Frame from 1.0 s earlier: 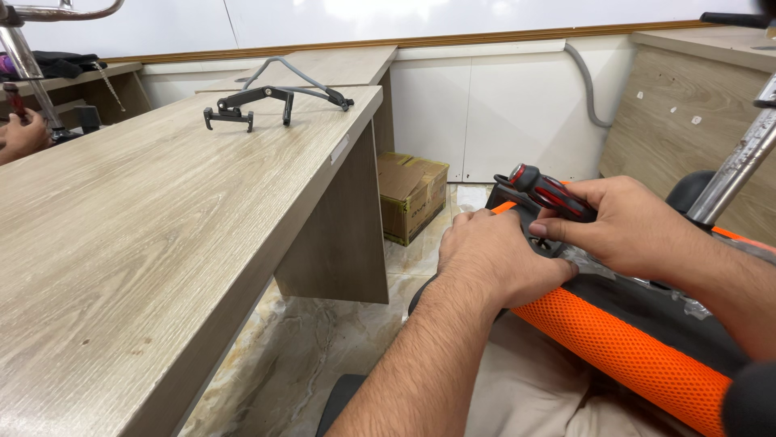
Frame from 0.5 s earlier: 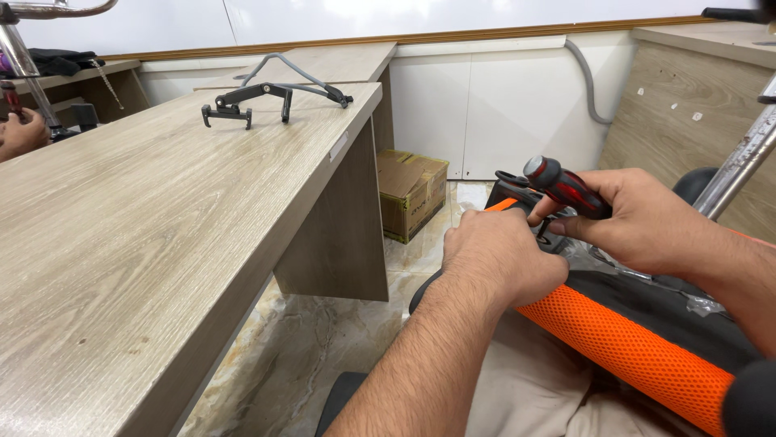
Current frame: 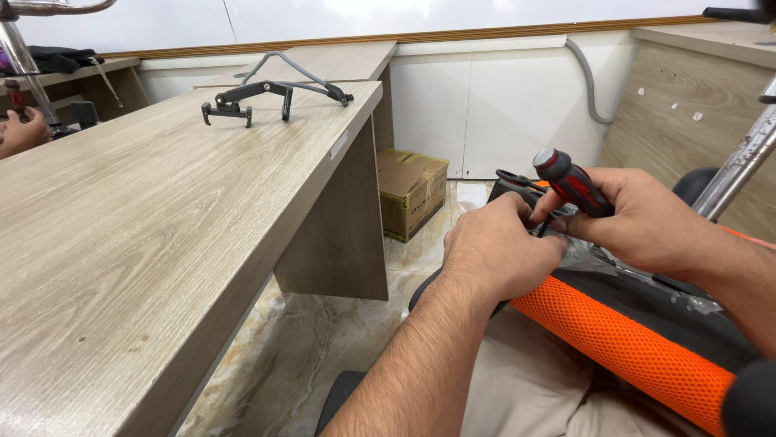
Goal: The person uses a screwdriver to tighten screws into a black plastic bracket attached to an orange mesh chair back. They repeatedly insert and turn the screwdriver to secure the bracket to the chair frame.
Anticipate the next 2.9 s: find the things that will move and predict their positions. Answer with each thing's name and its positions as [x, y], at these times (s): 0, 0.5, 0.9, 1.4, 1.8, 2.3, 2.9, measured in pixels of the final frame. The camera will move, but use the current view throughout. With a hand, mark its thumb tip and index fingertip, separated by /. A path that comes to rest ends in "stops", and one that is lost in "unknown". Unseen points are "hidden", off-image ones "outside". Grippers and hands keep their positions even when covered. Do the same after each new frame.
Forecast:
red and black screwdriver: [574, 183] [561, 196] [562, 195] [577, 186] [610, 163] [599, 168] [596, 163]
black plastic armrest bracket: [519, 204] [518, 200] [516, 198] [522, 203] [529, 204] [535, 212] [530, 206]
long dark screw: [542, 228] [543, 225] [544, 223] [545, 220] [554, 206] [545, 191] [548, 194]
left hand: [560, 247]/[527, 221] [550, 226]/[535, 237] [548, 224]/[537, 228] [546, 243]/[538, 236] [533, 243]/[534, 233] [528, 228]/[524, 220] [544, 265]/[514, 232]
right hand: [554, 224]/[542, 215] [548, 226]/[551, 226] [545, 222]/[541, 219] [553, 205]/[556, 199] [571, 186]/[568, 182] [564, 192]/[558, 188] [565, 192]/[567, 190]

